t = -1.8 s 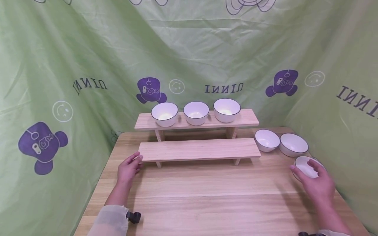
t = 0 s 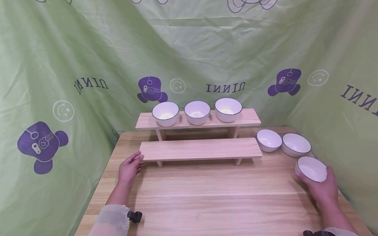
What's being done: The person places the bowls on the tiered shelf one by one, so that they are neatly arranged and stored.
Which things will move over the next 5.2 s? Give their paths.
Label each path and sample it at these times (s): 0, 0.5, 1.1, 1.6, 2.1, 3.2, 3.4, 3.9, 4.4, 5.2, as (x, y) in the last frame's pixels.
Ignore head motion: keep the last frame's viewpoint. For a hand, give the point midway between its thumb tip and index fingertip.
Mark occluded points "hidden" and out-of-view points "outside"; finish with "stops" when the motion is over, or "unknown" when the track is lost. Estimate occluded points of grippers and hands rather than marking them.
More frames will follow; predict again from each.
white bowl with dark rim: (311, 170) (311, 171) (311, 169) (309, 167) (305, 164) (293, 161) (291, 160) (286, 160) (279, 158) (268, 156)
right hand: (317, 170) (318, 170) (318, 169) (317, 168) (313, 166) (299, 163) (297, 162) (291, 161) unknown

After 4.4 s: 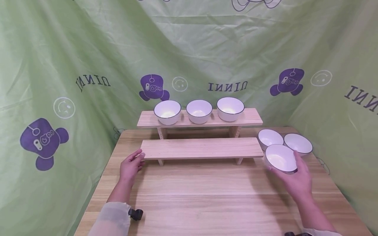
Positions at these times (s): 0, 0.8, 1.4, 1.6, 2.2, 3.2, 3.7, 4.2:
white bowl with dark rim: (281, 159) (270, 156) (260, 154) (257, 153) (247, 152) (230, 151) (223, 150) (215, 151)

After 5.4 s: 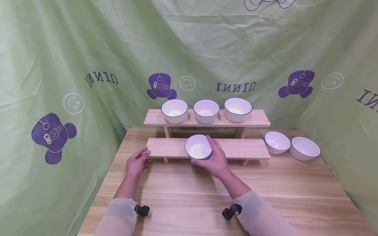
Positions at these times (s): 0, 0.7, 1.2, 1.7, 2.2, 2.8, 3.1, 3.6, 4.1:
white bowl with dark rim: (199, 147) (187, 145) (180, 145) (176, 144) stops
right hand: (200, 149) (188, 146) (181, 145) (177, 144) (176, 144) (182, 144) (187, 145) (198, 145) (209, 146)

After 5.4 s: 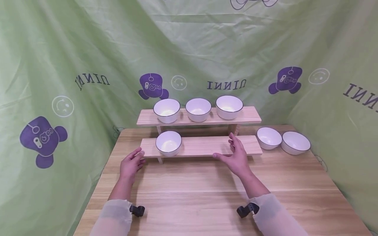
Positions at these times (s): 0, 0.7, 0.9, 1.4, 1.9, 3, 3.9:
right hand: (223, 144) (234, 144) (237, 145) (244, 146) (248, 146) (264, 144) (271, 143)

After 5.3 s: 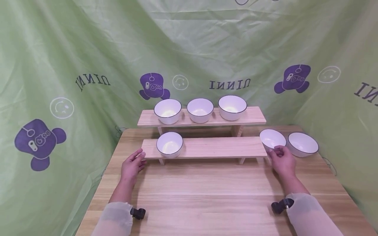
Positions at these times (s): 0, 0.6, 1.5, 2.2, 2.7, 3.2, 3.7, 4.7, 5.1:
white bowl with dark rim: (273, 140) (275, 140) (277, 136) (273, 138) (268, 139) (265, 141) (259, 141) (245, 142) (238, 141)
right hand: (274, 150) (276, 149) (280, 147) (277, 148) (272, 150) (269, 152) (263, 153) (250, 153) (243, 152)

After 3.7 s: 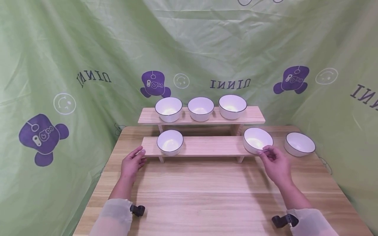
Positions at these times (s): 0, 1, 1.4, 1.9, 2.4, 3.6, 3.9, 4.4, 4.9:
white bowl with dark rim: (258, 140) (245, 140) (238, 140) (230, 139) (222, 140) (203, 141) stops
right hand: (262, 152) (249, 152) (243, 151) (235, 150) (226, 150) (208, 151) (205, 151) (206, 149) (210, 148)

